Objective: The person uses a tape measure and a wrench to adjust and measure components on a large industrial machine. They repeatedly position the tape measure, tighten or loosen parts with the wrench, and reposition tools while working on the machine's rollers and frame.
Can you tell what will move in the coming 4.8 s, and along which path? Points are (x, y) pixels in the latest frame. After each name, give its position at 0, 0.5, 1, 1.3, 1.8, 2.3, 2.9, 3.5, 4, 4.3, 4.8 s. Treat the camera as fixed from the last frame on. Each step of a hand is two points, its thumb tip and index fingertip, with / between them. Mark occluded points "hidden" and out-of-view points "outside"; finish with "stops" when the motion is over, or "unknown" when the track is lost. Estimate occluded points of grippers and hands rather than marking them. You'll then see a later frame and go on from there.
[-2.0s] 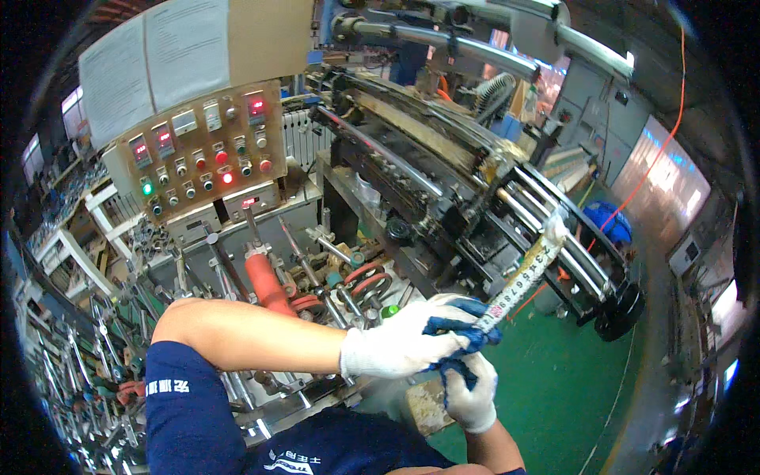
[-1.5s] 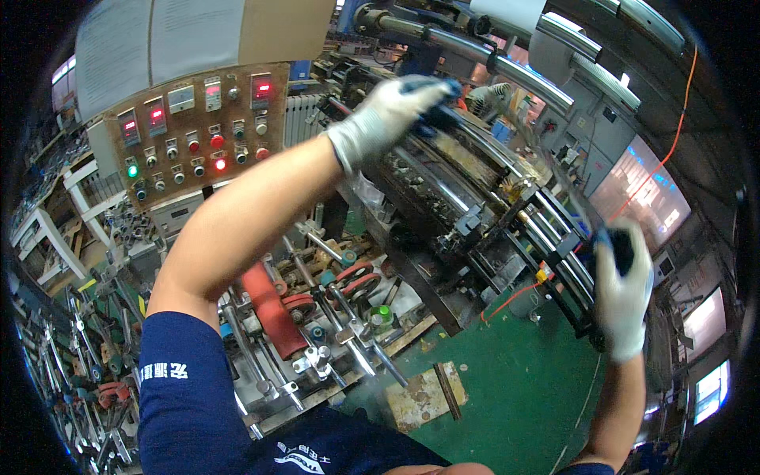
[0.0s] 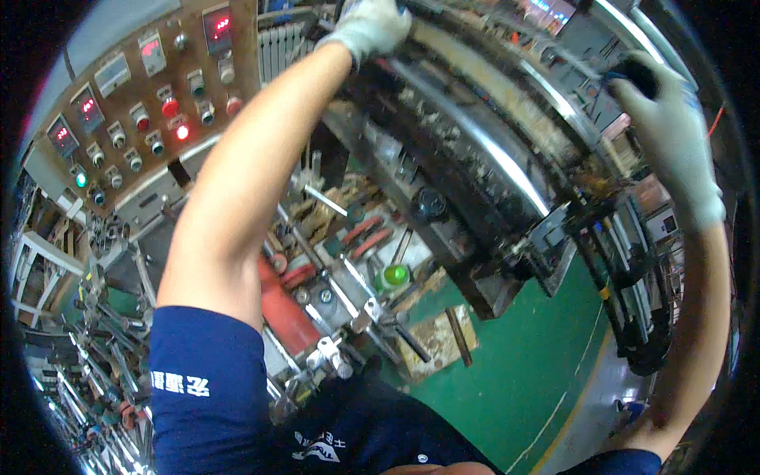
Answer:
tape measure with worn, stained blade: (633, 78) (651, 383) (475, 362) (443, 297) (426, 329) (398, 381) hidden hidden hidden hidden hidden
black tape measure with yellow-tipped white blade: (430, 204) (430, 204) (430, 204) (430, 204) (425, 206) (425, 228) (511, 385) (571, 396) (712, 343) (694, 267) (689, 276)
left hand: (398, 4)/outside outside (351, 53)/(343, 7) (363, 177)/(384, 111) (406, 217)/(436, 183) (418, 236)/(432, 211) (494, 389)/(515, 358) (545, 396)/(564, 357) outside outside (409, 5)/outside
right hand: (617, 82)/(623, 60) (632, 375)/(643, 354) (468, 354)/(468, 359) (431, 295)/(435, 294) (436, 337)/(441, 332) (425, 345)/(441, 322) (478, 381)/(533, 343) (538, 396)/(598, 346) (711, 313)/(715, 297) (693, 259)/(698, 252) (684, 266)/(691, 257)

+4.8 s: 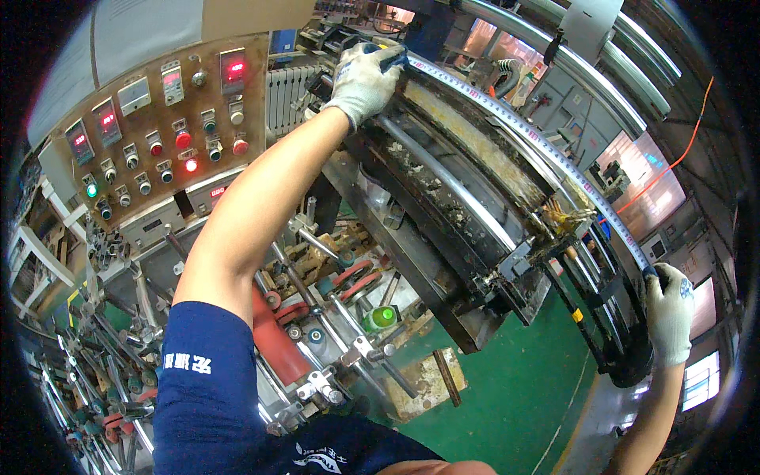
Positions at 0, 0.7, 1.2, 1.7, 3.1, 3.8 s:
black tape measure with yellow-tipped white blade: (657, 283) (651, 292) (649, 294) (648, 294) (646, 302) (657, 320)
left hand: (400, 67)/(396, 48) (403, 72)/(397, 56) (402, 71)/(394, 54) (401, 71)/(395, 55) (397, 71)/(393, 55) (417, 75)/(403, 22)
right hand: (656, 278)/(663, 268) (651, 294)/(657, 280) (647, 295)/(653, 282) (647, 296)/(653, 283) (644, 303)/(651, 290) (648, 314)/(665, 296)

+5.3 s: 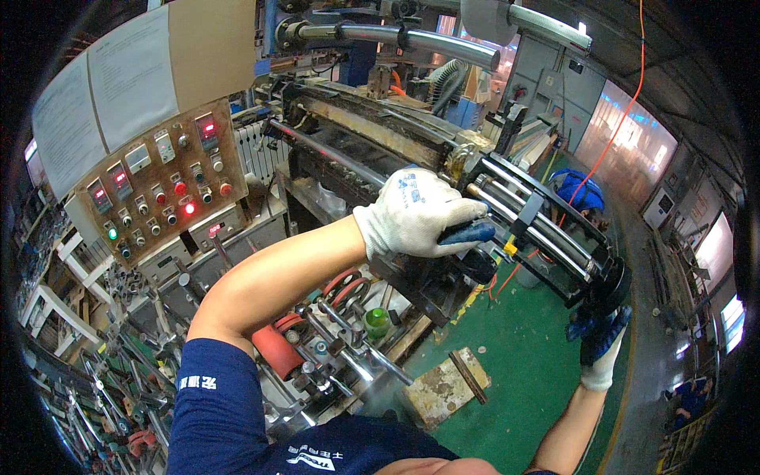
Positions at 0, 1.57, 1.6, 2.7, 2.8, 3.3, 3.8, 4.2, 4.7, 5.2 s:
black tape measure with yellow-tipped white blade: (477, 265) (468, 272) (465, 272) (501, 287) (527, 311) (546, 321) (583, 194) (586, 195) (589, 211) (562, 203)
left hand: (466, 242)/(481, 210) (458, 247)/(477, 221) (457, 248)/(477, 222) (498, 266)/(516, 248) (515, 287)/(541, 276) (463, 225)/(503, 193) (320, 75)/(331, 60) (312, 82)/(292, 55) (311, 102)/(322, 81) (315, 102)/(319, 77)
right hand: (629, 309)/(598, 283) (623, 345)/(591, 324) (617, 341)/(583, 324) (515, 353)/(545, 280) (523, 326)/(517, 275) (528, 330)/(557, 264) (597, 212)/(592, 166) (593, 201)/(591, 161) (595, 218)/(588, 175) (572, 208)/(561, 167)

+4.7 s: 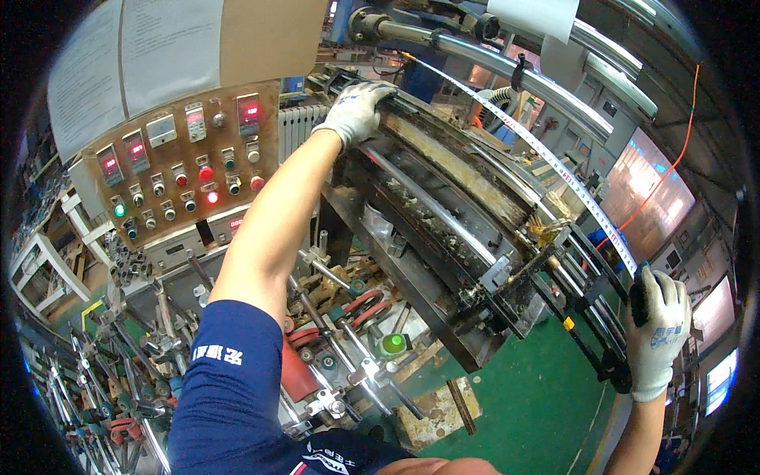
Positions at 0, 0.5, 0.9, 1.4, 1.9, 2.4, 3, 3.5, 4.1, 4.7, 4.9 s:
black tape measure with yellow-tipped white blade: (640, 299) (621, 288) (615, 280) (603, 275) (596, 273) (597, 275) (598, 274) (597, 276) (578, 340) (505, 361) (507, 363)
black adjustment handwheel: (620, 373) hidden hidden hidden hidden hidden hidden hidden hidden (643, 369) (634, 367)
left hand: (376, 109)/(392, 88) (381, 110)/(390, 83) (392, 97)/(383, 75) (405, 106)/(390, 82) (401, 104)/(386, 84) (401, 105)/(386, 85) (400, 106)/(385, 86) (401, 105)/(386, 87) (534, 262)/(574, 251) (486, 319)/(520, 305) (485, 323)/(523, 301)
right hand: (642, 305)/(650, 268) (626, 293)/(630, 255) (625, 282)/(625, 246) (613, 277)/(613, 240) (603, 274)/(606, 240) (601, 272)/(606, 241) (602, 272)/(605, 241) (601, 272)/(607, 241) (580, 339)/(589, 303) (604, 392)/(653, 344) (603, 394)/(610, 357)

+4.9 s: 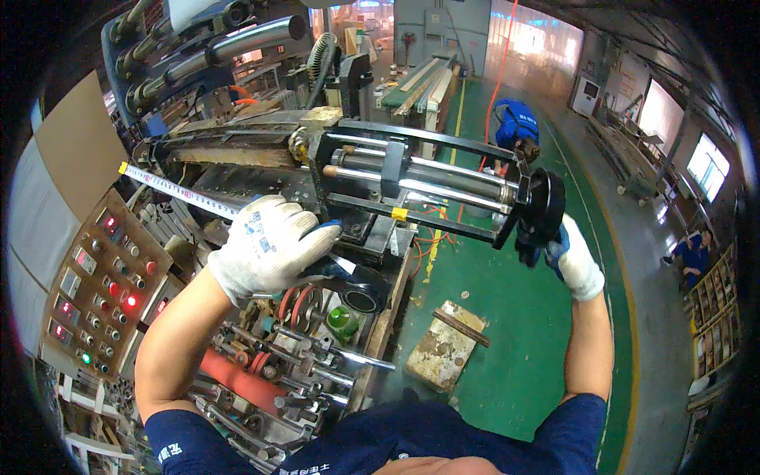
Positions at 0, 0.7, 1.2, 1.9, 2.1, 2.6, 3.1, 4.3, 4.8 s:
black tape measure with yellow-tipped white blade: (363, 292) (400, 323) (484, 313) (506, 305) (507, 304) (494, 299) (393, 144) (372, 143) (365, 145)
left hand: (313, 269)/(333, 228) (355, 300)/(361, 280) (239, 154)/(223, 123) (220, 147)/(210, 123) (183, 167)/(179, 137) (187, 165)/(189, 133) (173, 149)/(141, 131) (190, 151)/(188, 135) (188, 150)/(186, 136)
right hand: (528, 257)/(522, 212) (393, 330)/(386, 285) (489, 295)/(477, 283) (514, 291)/(513, 270) (514, 290)/(512, 268) (504, 273)/(498, 253) (370, 121)/(376, 111) (334, 136)/(345, 125) (332, 140)/(344, 127)

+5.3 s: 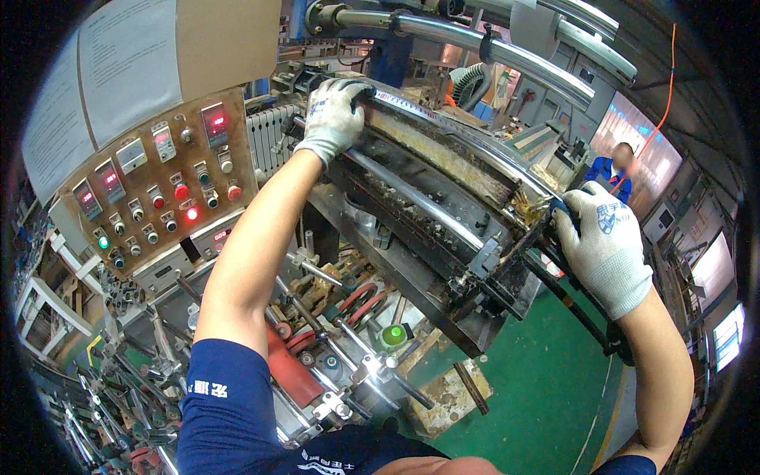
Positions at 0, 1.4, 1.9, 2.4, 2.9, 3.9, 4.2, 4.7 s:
black tape measure with yellow-tipped white blade: (565, 228) outside outside (518, 468) (476, 423) (387, 256) hidden hidden
black adjustment handwheel: (622, 348) (622, 348) (622, 348) (622, 348) (622, 348) (622, 348) (622, 348) (614, 323)
left hand: (357, 104)/(363, 86) (531, 459)/(545, 462) (507, 473)/(532, 456) outside/(513, 448) (481, 424)/(480, 409) (406, 253)/(388, 236) (445, 333)/(406, 292) (456, 273)/(434, 202)
right hand: (560, 213)/(570, 211) (520, 466)/(514, 461) outside/(522, 472) (533, 458)/(526, 453) (513, 435)/(510, 417) (470, 459)/(476, 455) (474, 455)/(479, 453) (482, 443)/(482, 439)

